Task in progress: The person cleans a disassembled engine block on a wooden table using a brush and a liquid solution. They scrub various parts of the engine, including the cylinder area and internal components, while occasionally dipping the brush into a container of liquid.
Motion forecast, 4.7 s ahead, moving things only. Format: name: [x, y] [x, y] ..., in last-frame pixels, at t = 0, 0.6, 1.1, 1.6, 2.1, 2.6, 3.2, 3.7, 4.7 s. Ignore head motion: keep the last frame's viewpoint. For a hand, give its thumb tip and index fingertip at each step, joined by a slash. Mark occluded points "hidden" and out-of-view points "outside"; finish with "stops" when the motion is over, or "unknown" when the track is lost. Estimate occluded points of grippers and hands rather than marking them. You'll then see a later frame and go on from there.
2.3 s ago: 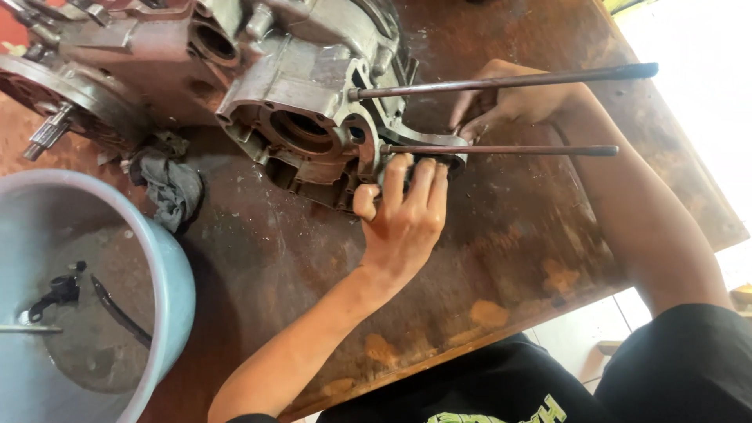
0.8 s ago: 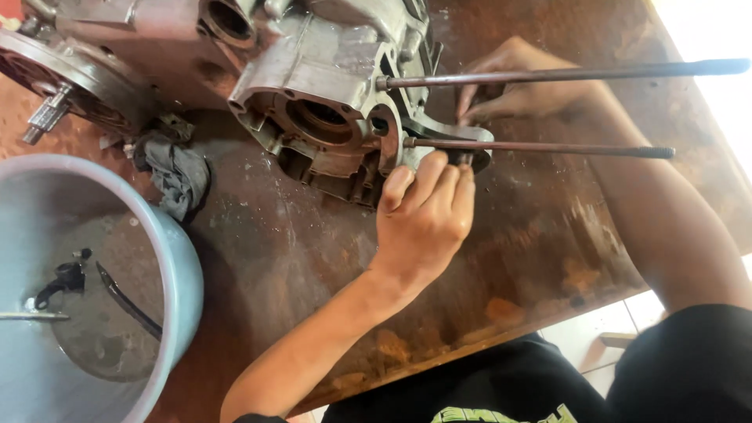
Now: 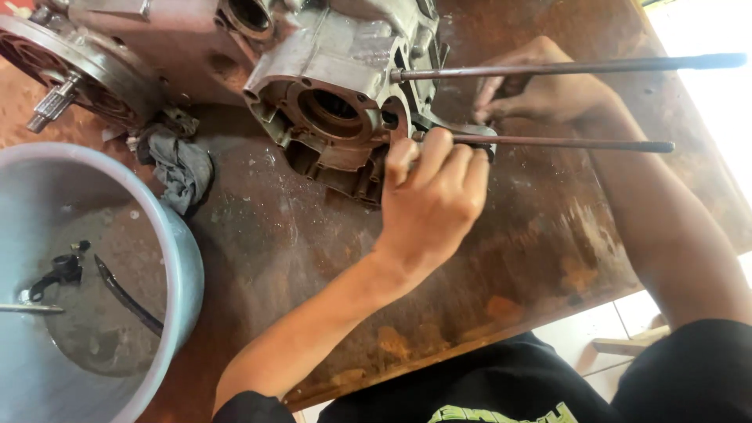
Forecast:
left hand: [467, 167]/[468, 187] [461, 185]/[460, 199] [450, 181]/[456, 178] [460, 169]/[462, 166] [460, 166]/[465, 167] [452, 172]/[456, 172] [478, 178]/[482, 182] [468, 184]/[464, 196] [451, 184]/[465, 165]
right hand: [485, 117]/[482, 108] [478, 121]/[477, 112] [484, 122]/[474, 114] [496, 125]/[483, 117] [486, 122]/[473, 116] [480, 128]/[467, 119] [498, 121]/[486, 116] stops

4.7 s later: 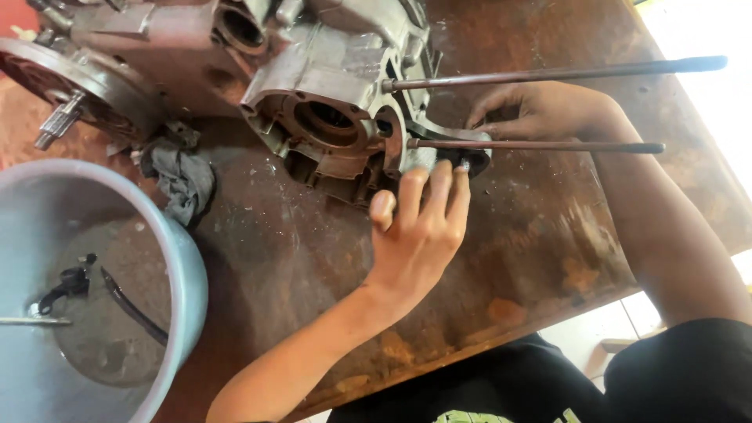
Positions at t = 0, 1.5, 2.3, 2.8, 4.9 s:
dark piece of sandpaper: [463, 166] [453, 175] [461, 172] [459, 183] hidden
left hand: [443, 196]/[455, 178] [443, 203]/[449, 209] [455, 197]/[459, 209] [453, 219]/[461, 226] [285, 272]/[277, 264]
right hand: [483, 137]/[472, 131] [472, 140]/[460, 135] [473, 148]/[465, 149] [481, 150]/[469, 146] unknown

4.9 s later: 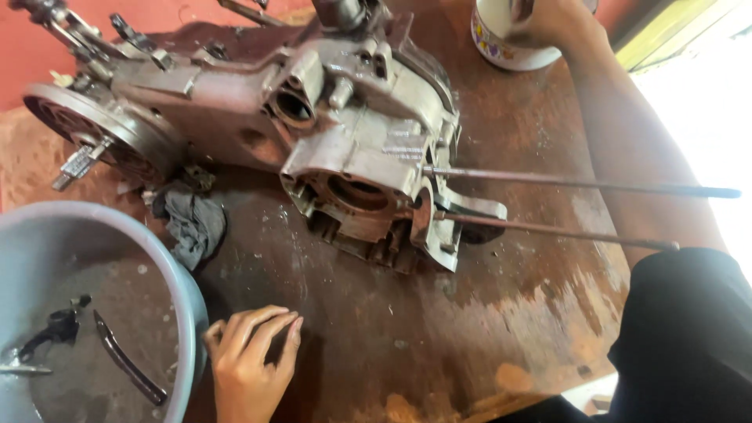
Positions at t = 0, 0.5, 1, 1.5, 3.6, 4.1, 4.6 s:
left hand: [297, 324]/[290, 316] [297, 296]/[290, 289] [298, 297]/[290, 289] [299, 295]/[292, 288] [293, 302]/[286, 296] [296, 298]/[288, 295] [299, 296]/[291, 296]

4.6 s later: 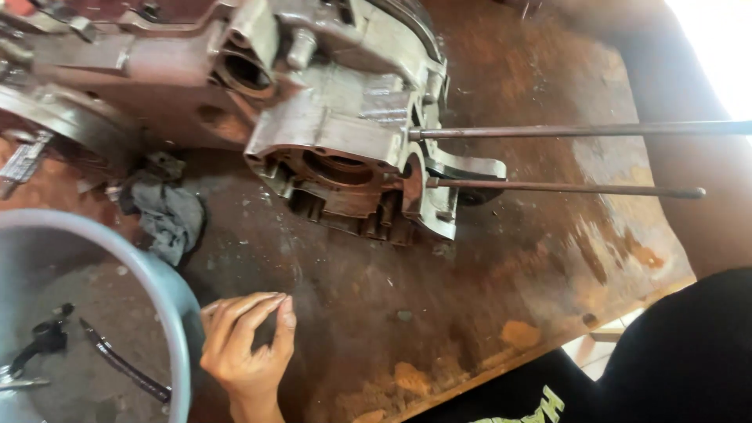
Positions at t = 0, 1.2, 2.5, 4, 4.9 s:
left hand: [288, 298]/[278, 300] [302, 294]/[295, 294] [295, 298]/[288, 300] stops
right hand: [496, 42]/[483, 43] [508, 191]/[522, 191] [506, 182]/[485, 201] [512, 178]/[499, 184] [494, 166]/[482, 171]

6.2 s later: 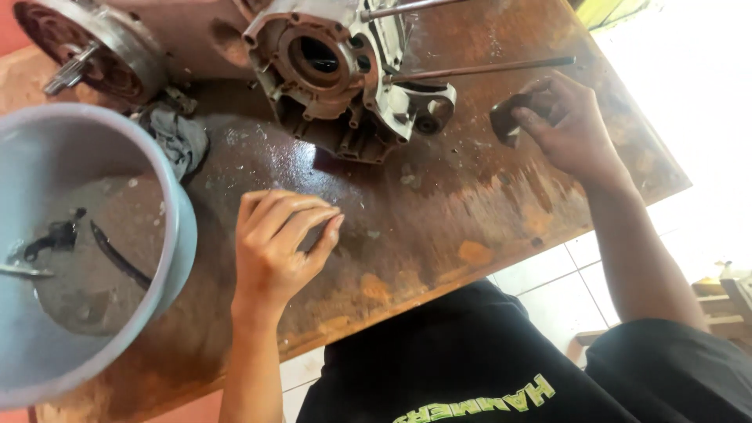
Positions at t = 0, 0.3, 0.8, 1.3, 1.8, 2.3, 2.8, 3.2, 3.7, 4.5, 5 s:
dark piece of sandpaper: [509, 118] [459, 154] [403, 192] [267, 139] hidden hidden hidden hidden hidden [286, 176] [400, 215]
left hand: [335, 215]/[331, 214] [387, 217]/[373, 192] [397, 203]/[396, 176] [260, 156]/[252, 148] [330, 159]/[329, 152] [318, 173]/[323, 167] [324, 181]/[327, 167] [327, 175]/[333, 165] [319, 168]/[323, 149] [278, 183]/[275, 171] [382, 224]/[375, 199]
right hand: [515, 115]/[523, 101] [468, 150]/[475, 132] [411, 184]/[414, 169] [441, 153]/[438, 130] [441, 167]/[435, 117] [435, 158]/[425, 107] [427, 154]/[417, 111] [429, 155]/[422, 104] [433, 160]/[422, 107] [430, 159]/[420, 110] [411, 241]/[394, 197]

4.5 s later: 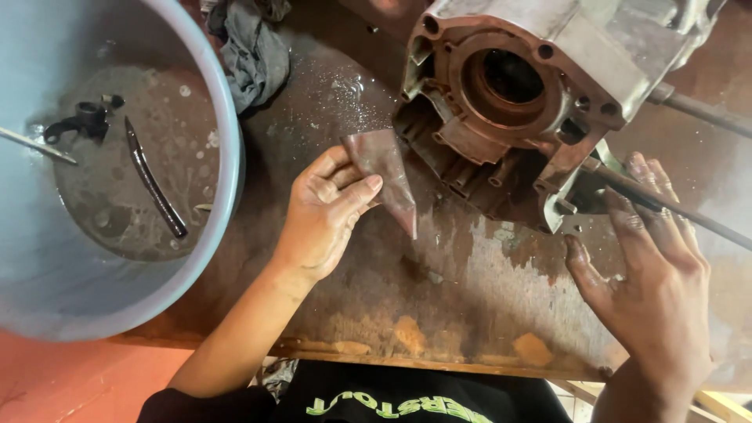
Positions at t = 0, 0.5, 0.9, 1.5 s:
dark piece of sandpaper: [385, 174] [528, 338] outside outside
left hand: [373, 181]/[374, 159] [503, 345]/[518, 324] [521, 324]/[524, 308] [346, 280]/[337, 271]
right hand: [583, 247]/[616, 184] [516, 361]/[523, 294] outside outside

